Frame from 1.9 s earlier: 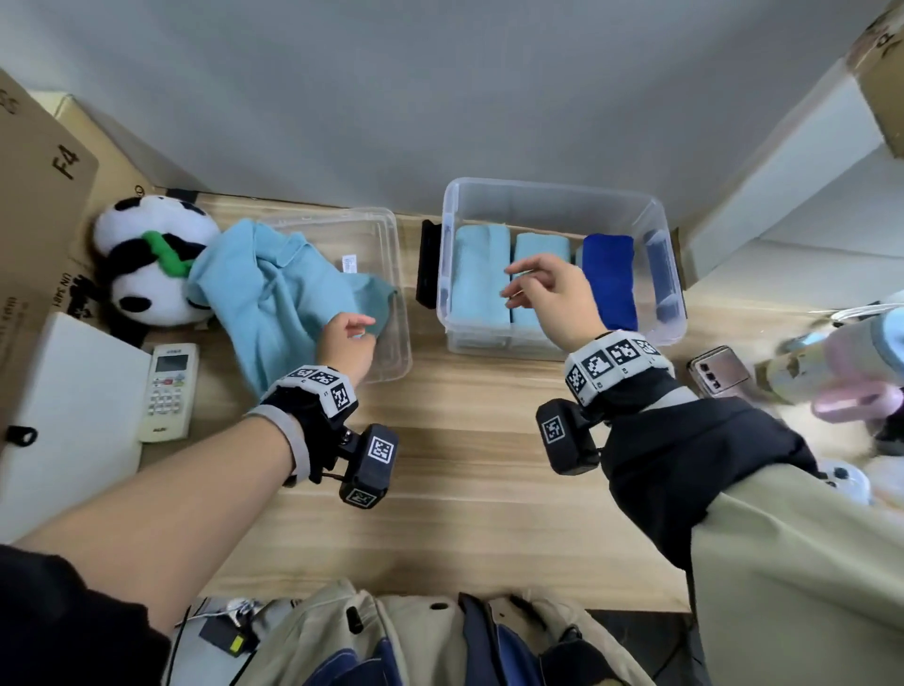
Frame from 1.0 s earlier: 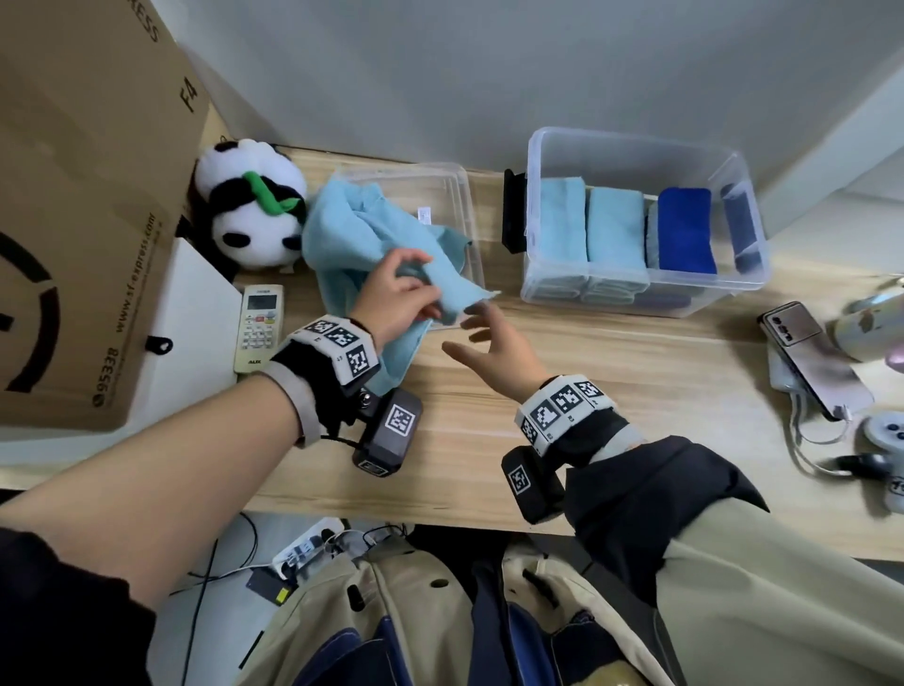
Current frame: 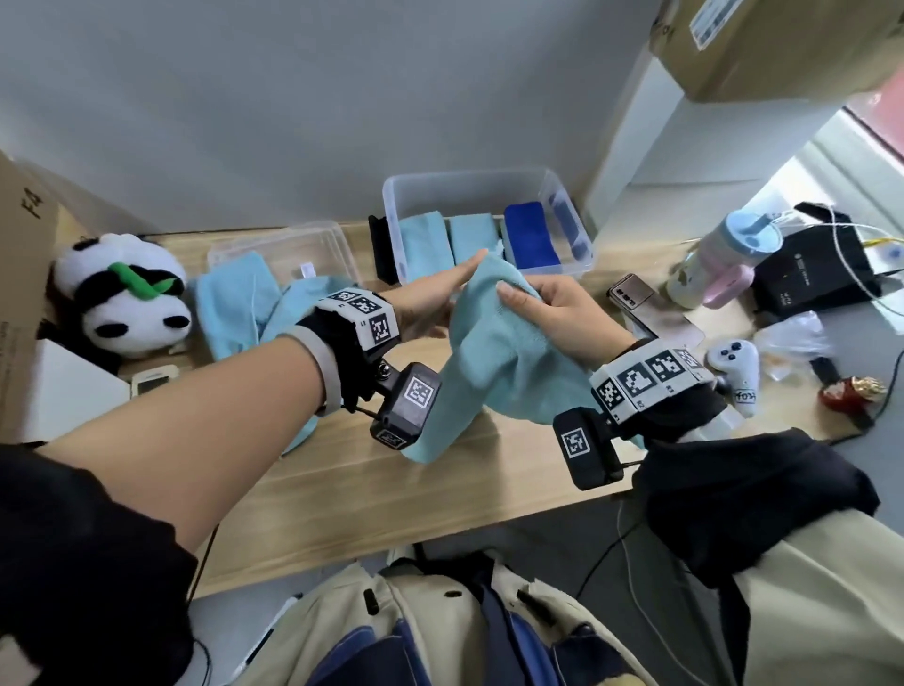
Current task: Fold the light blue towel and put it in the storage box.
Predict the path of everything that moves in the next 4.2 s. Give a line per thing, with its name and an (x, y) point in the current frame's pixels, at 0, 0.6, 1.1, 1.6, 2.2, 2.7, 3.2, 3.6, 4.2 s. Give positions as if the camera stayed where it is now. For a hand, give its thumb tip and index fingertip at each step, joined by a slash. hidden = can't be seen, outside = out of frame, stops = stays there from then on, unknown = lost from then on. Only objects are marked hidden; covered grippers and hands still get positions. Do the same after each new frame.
light blue towel: (497, 354) (502, 328) (509, 247) (501, 376) (498, 410) (497, 392) (491, 382) stops
left hand: (490, 251)/(505, 292) (435, 189)/(436, 194) (348, 153)/(361, 160) (388, 389)/(394, 395) (398, 436)/(398, 431) (397, 360)/(391, 357) (395, 330)/(390, 336) (392, 328)/(388, 339) (407, 346)/(404, 342)
right hand: (497, 285)/(498, 313) (583, 347)/(586, 337) (681, 179)/(680, 194) (593, 385)/(597, 409) (585, 432)/(590, 442) (592, 374)/(597, 380) (578, 350)/(576, 349) (576, 347)/(573, 347) (584, 370)/(600, 382)

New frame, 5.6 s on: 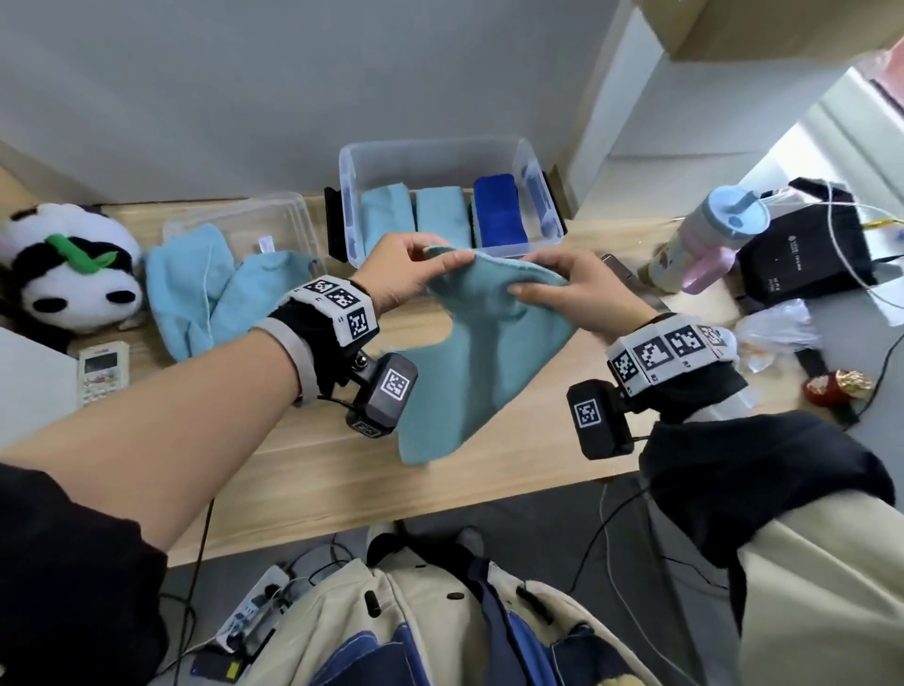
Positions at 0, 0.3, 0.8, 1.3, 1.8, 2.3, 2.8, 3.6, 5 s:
light blue towel: (480, 347) (480, 294) (466, 294) (428, 407) (427, 406) (426, 407) (428, 409) (424, 388) (421, 383)
left hand: (466, 254)/(463, 262) (444, 191)/(450, 184) (402, 253)/(411, 267) (381, 432)/(386, 428) (370, 442)/(371, 436) (372, 439)/(367, 441) (375, 440)/(368, 435) (396, 443)/(398, 419) (371, 396)/(367, 392)
right hand: (511, 290)/(507, 281) (560, 227)/(570, 218) (522, 294)/(516, 290) (468, 448)/(469, 450) (458, 450)/(466, 451) (461, 448)/(470, 449) (460, 447)/(484, 444) (440, 442)/(428, 430) (429, 433)/(415, 392)

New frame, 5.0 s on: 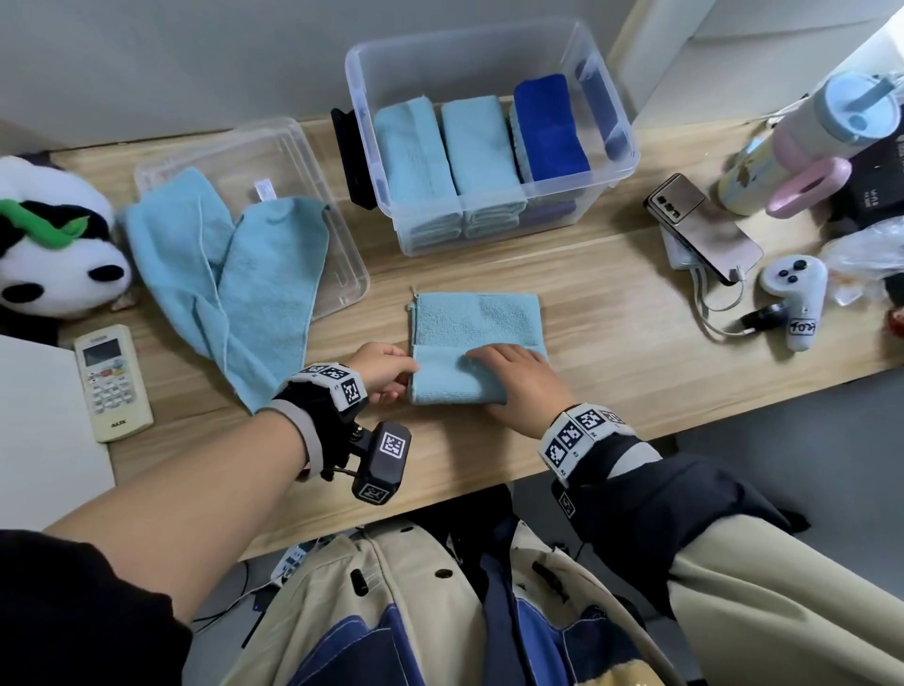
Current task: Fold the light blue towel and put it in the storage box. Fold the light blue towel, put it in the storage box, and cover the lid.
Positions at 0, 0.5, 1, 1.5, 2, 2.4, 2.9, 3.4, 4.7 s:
light blue towel: (473, 347) (461, 352) (445, 374) (476, 330) (515, 123) (434, 120) (411, 158) (414, 139) (414, 139)
left hand: (418, 365)/(415, 362) (357, 337)/(372, 350) (408, 350)/(407, 361) (475, 366)/(464, 310) (507, 163)/(484, 124) (365, 127)/(333, 100) (359, 185)/(350, 163) (318, 259)/(319, 241) (289, 393)/(297, 393)
right hand: (489, 403)/(468, 358) (482, 344)/(475, 330) (456, 362)/(469, 371) (493, 304)/(481, 332) (519, 139)/(512, 112) (455, 115)/(439, 100) (420, 156)/(423, 159) (440, 102)/(432, 87) (411, 338)/(403, 341)

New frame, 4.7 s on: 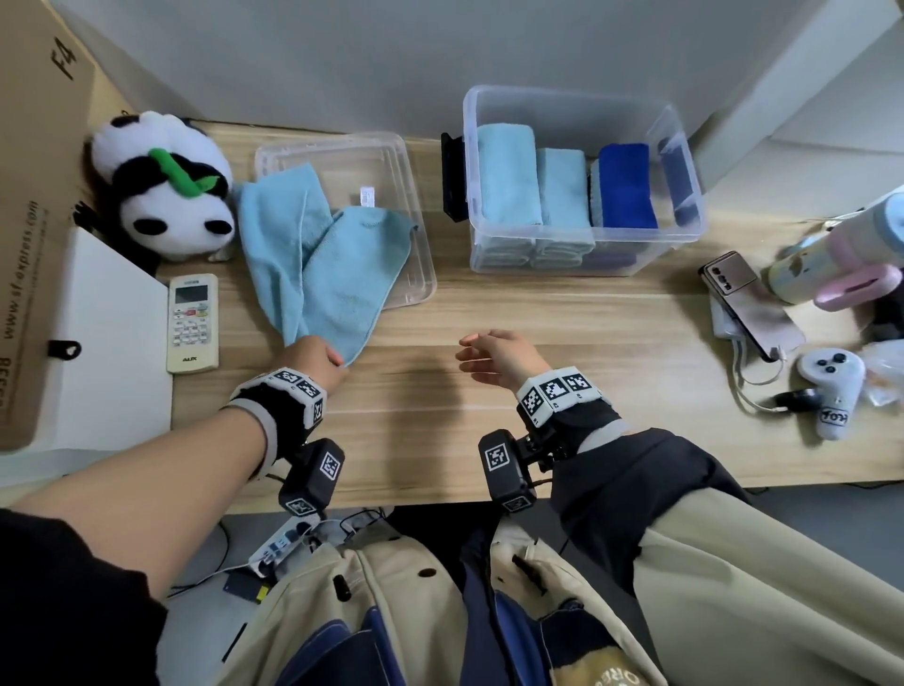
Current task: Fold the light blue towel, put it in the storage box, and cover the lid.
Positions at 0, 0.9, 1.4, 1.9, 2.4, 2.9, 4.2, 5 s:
light blue towel: (318, 259) (453, 240) (527, 252) (566, 284) (602, 187) (532, 311) (503, 378) (510, 363)
left hand: (343, 368)/(351, 369) (468, 97)/(492, 96) (488, 89)/(492, 121) (467, 218)/(487, 192) (457, 19)/(462, 35) (444, 282)/(445, 290) (437, 320)/(438, 276) (410, 376)/(413, 367)
right hand: (468, 341)/(462, 341) (491, 256)/(506, 224) (595, 244)/(621, 227) (700, 289)/(708, 295) (843, 165)/(852, 153) (667, 345)/(664, 344) (615, 397)/(609, 389) (618, 389)/(612, 397)

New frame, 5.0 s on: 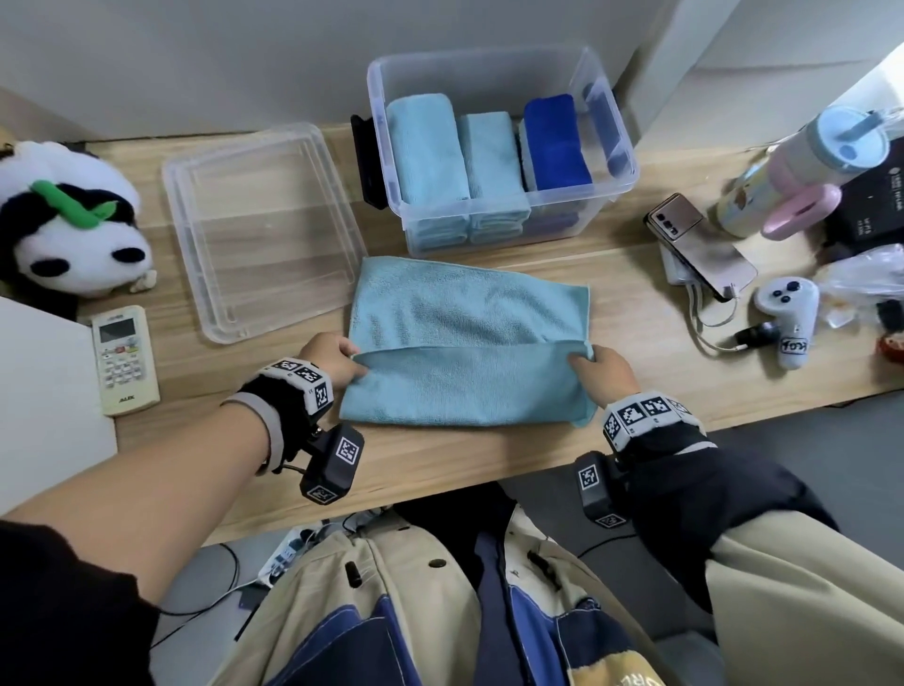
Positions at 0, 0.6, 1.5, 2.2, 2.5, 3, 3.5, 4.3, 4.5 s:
light blue towel: (470, 344) (470, 342) (474, 373) (481, 360) (489, 354) (493, 349) (494, 348) (490, 307) (487, 272)
left hand: (363, 376)/(363, 367) (361, 353)/(356, 349) (361, 360)/(364, 351) (374, 287)/(383, 299) (386, 276)/(390, 292) (391, 267)/(384, 276) (405, 276)/(384, 250) (489, 221)/(488, 216) (452, 173)/(447, 163)
right hand: (574, 354)/(571, 363) (598, 397)/(595, 408) (558, 431)/(574, 433) (608, 372)/(602, 369) (607, 353)/(597, 354) (612, 343)/(608, 346) (601, 350)/(609, 358) (549, 307)/(548, 300) (612, 242)/(595, 236)

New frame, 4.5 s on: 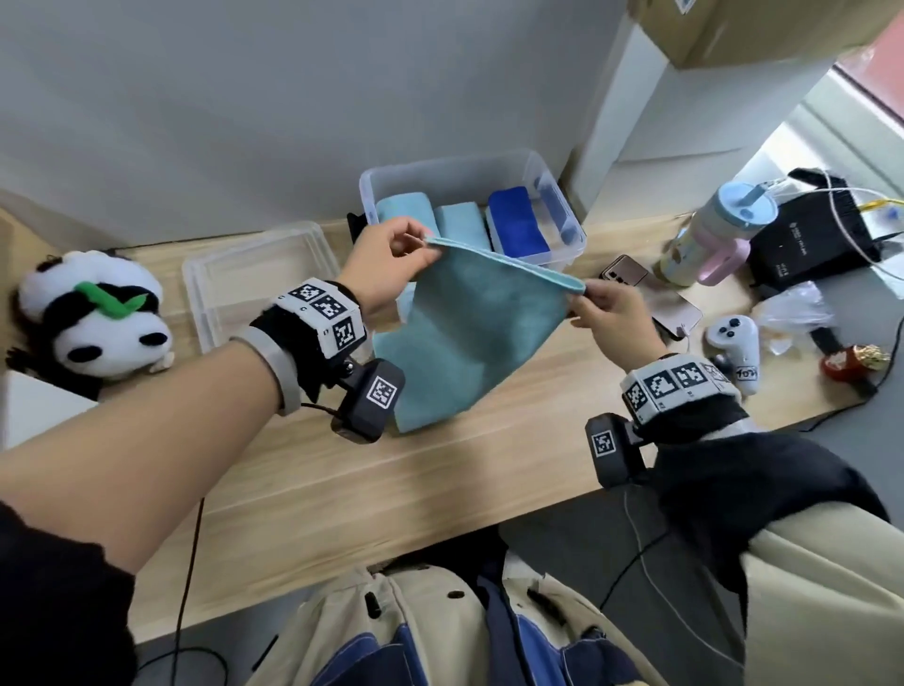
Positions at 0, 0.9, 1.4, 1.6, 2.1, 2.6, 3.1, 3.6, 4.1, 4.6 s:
light blue towel: (469, 325) (475, 432) (468, 455) (466, 446) (455, 393) (451, 423) (451, 424) (449, 424) (452, 441) (453, 436)
left hand: (434, 250)/(430, 243) (423, 439)/(425, 442) (416, 482)/(416, 484) (423, 465)/(418, 468) (424, 439)/(425, 443) (387, 370)/(391, 368) (404, 356)/(403, 364) (398, 359)/(393, 367) (407, 420)/(397, 415) (397, 420)/(395, 413)
right hand: (569, 294)/(554, 290) (546, 435)/(523, 429) (529, 469)/(517, 475) (518, 451)/(505, 453) (507, 438)/(506, 425) (510, 371)/(504, 378) (496, 358)/(505, 365) (491, 355)/(507, 364) (510, 402)/(530, 400) (503, 416)/(508, 423)

